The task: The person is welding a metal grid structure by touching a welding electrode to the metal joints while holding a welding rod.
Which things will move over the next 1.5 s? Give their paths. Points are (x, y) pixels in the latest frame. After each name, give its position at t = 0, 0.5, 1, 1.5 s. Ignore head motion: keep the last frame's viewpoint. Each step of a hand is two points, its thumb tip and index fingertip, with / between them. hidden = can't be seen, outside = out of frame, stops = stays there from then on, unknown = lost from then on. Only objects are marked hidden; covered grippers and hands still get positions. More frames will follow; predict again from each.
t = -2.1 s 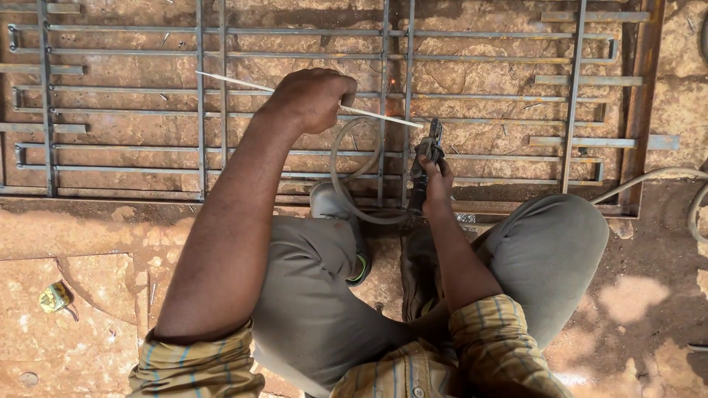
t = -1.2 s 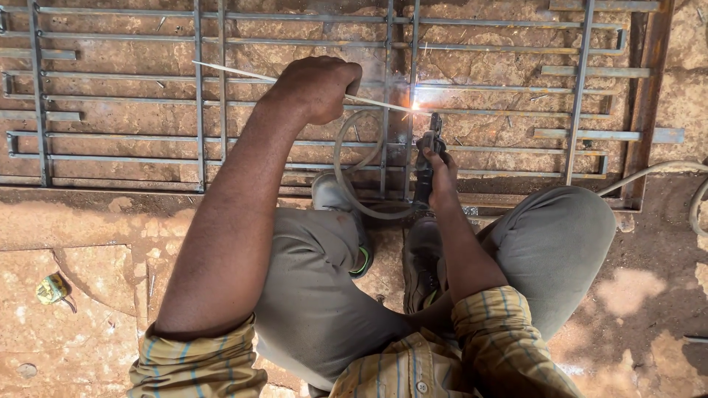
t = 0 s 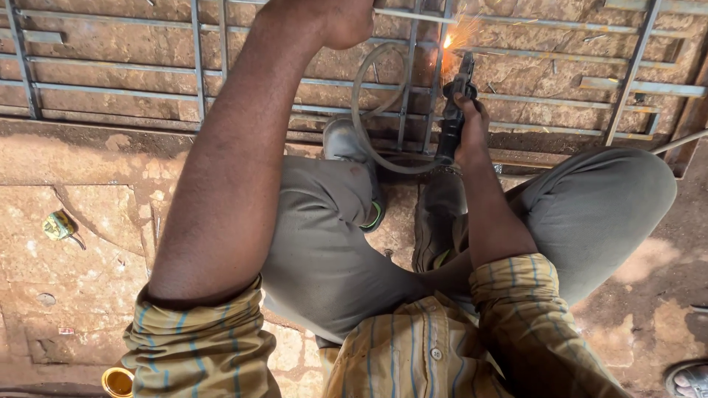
electrode holder: (457, 106) (511, 65) outside (221, 2)
welding rod: (378, 10) (307, 58) (243, 101) (192, 136)
welding cable: (360, 130) (372, 109) (444, 101) (351, 79)
left hand: (354, 14)/(358, 18) (479, 25)/(452, 10) (339, 1)/(328, 5) (195, 20)/(200, 18)
right hand: (458, 97)/(456, 99) (539, 67)/(517, 50) (458, 49)/(456, 8) (554, 233)/(552, 202)

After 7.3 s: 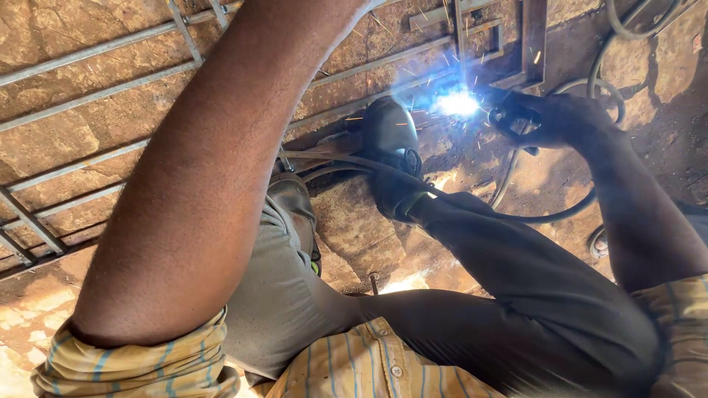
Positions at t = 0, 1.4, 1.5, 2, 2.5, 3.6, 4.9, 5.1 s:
electrode holder: (511, 113) (507, 100) (512, 99) (518, 95) outside outside outside outside
welding cable: (442, 197) (397, 157) (374, 144) (359, 121) (305, 81) (316, 13) (309, 71) (312, 77)
right hand: (509, 145)/(511, 95) (508, 136)/(501, 87) (505, 129)/(495, 82) (498, 113)/(481, 72) outside outside outside (498, 17)/outside

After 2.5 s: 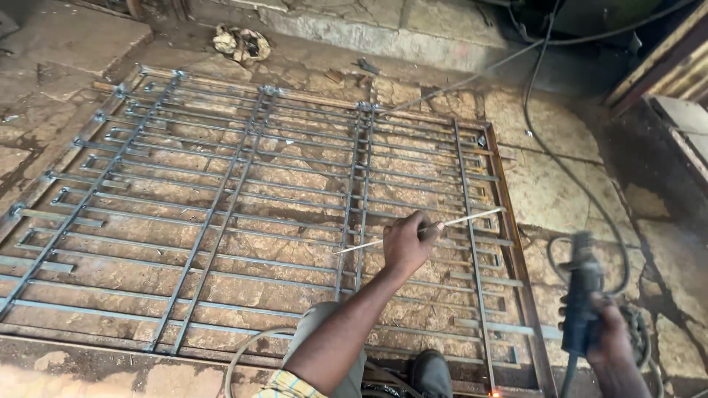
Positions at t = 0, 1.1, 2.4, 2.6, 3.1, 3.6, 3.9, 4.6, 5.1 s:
electrode holder: (582, 294) (503, 270) (479, 312) (476, 319) (483, 308) (488, 312) (490, 311) (498, 311) (559, 300)
welding rod: (418, 231) (380, 215) (417, 236) (415, 237) (377, 186) (412, 211) (417, 212) (404, 210) (591, 223)
welding cable: (387, 378) (420, 323) (419, 336) (416, 345) (425, 335) (424, 336) (424, 334) (433, 337) (443, 330)
left hand: (438, 227)/(427, 229) (398, 212)/(384, 202) (436, 243)/(421, 240) (432, 244)/(417, 240) (380, 191)/(385, 186) (401, 201)/(391, 196) (405, 204)/(397, 197) (406, 209)/(395, 195) (412, 207)/(407, 192)
right hand: (596, 297)/(579, 286) (543, 274)/(496, 264) (513, 324)/(466, 309) (498, 334)/(467, 315) (488, 331)/(474, 326) (493, 338)/(474, 320) (498, 338)/(478, 319) (488, 331)/(504, 306) (597, 306)/(550, 288)

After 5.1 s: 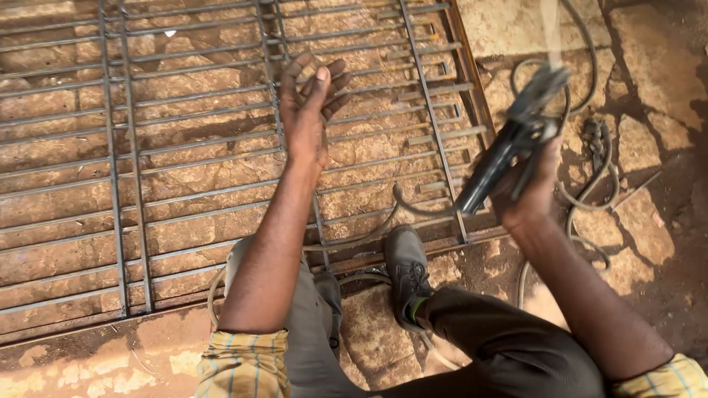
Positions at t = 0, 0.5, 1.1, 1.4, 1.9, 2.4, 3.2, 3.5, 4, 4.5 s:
electrode holder: (513, 142) (683, 223) (529, 266) (515, 261) (501, 268) (509, 265) (519, 260) stops
welding rod: (551, 28) (525, 119) (507, 180) (501, 201) (493, 206) (499, 203) (507, 200) stops
welding cable: (394, 210) (454, 219) (357, 240) (362, 242) (356, 245) (357, 244) (355, 246) stops
left hand: (322, 75)/(311, 55) (313, 67)/(309, 52) (307, 68)/(317, 57) (320, 81)/(332, 62) (336, 83)/(336, 69) (375, 188)/(374, 153) (376, 189)/(373, 156) stops
right hand: (555, 138)/(504, 129) outside (511, 264)/(517, 275) (496, 267)/(509, 276) (479, 275)/(495, 284) (486, 274)/(505, 282) (494, 267)/(516, 277) stops

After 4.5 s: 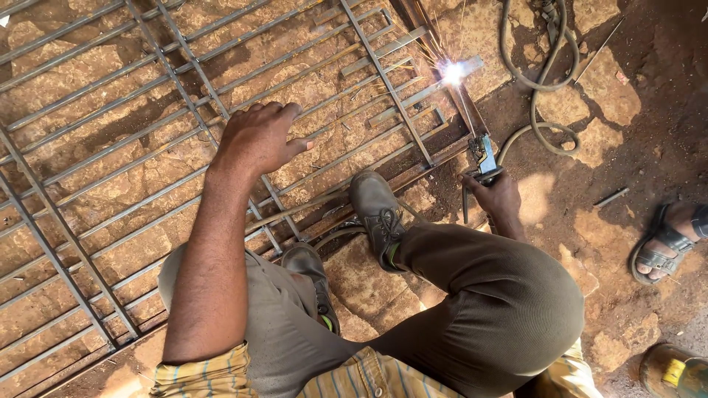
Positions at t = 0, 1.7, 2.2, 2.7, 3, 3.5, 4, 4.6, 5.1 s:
electrode holder: (485, 166) hidden hidden hidden hidden hidden (480, 189) (481, 190) (465, 193)
welding rod: (464, 106) hidden hidden hidden hidden hidden (462, 132) (482, 113) (475, 118)
welding cable: (319, 200) hidden hidden hidden hidden (206, 306) (289, 224) (316, 191) (314, 196)
left hand: (309, 147)/(294, 107) outside outside outside outside outside (238, 151)/(219, 121) (276, 162)/(258, 132) (273, 164)/(256, 137)

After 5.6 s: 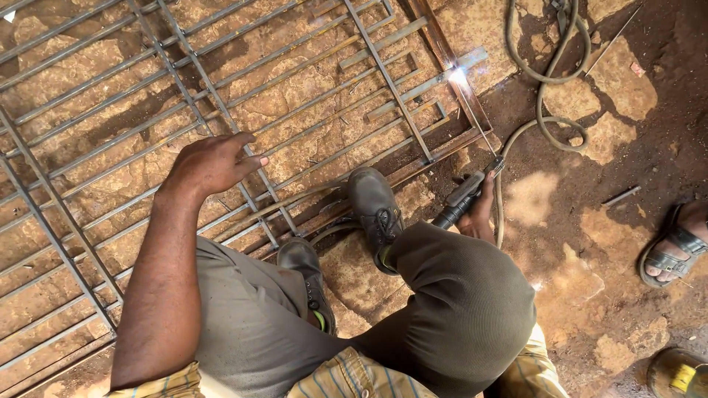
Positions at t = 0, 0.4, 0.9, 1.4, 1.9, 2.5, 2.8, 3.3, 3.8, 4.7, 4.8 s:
electrode holder: (467, 195) (469, 193) (470, 192) (469, 193) (469, 193) (479, 186) (478, 147) (459, 150) (449, 142) (460, 149) (460, 150)
welding rod: (477, 119) (477, 117) (476, 116) (478, 118) (475, 120) (477, 110) (442, 76) (431, 85) stops
left hand: (263, 163)/(249, 136) (263, 163)/(248, 136) (263, 162)/(248, 137) (263, 163)/(248, 138) (268, 164)/(253, 138) (269, 174)/(257, 144) (289, 164)/(278, 126) (304, 162)/(301, 118) (292, 142)/(306, 121) (293, 159)/(288, 123) (294, 158)/(288, 123)
right hand: (492, 173)/(468, 174) (490, 168)/(471, 171) (490, 171)/(471, 170) (492, 172)/(472, 170) (492, 171)/(472, 172) (490, 163)/(476, 167) (458, 151)/(467, 162) (436, 150)/(454, 158) (413, 152)/(434, 161) (438, 153)/(456, 158) (436, 152)/(456, 157)

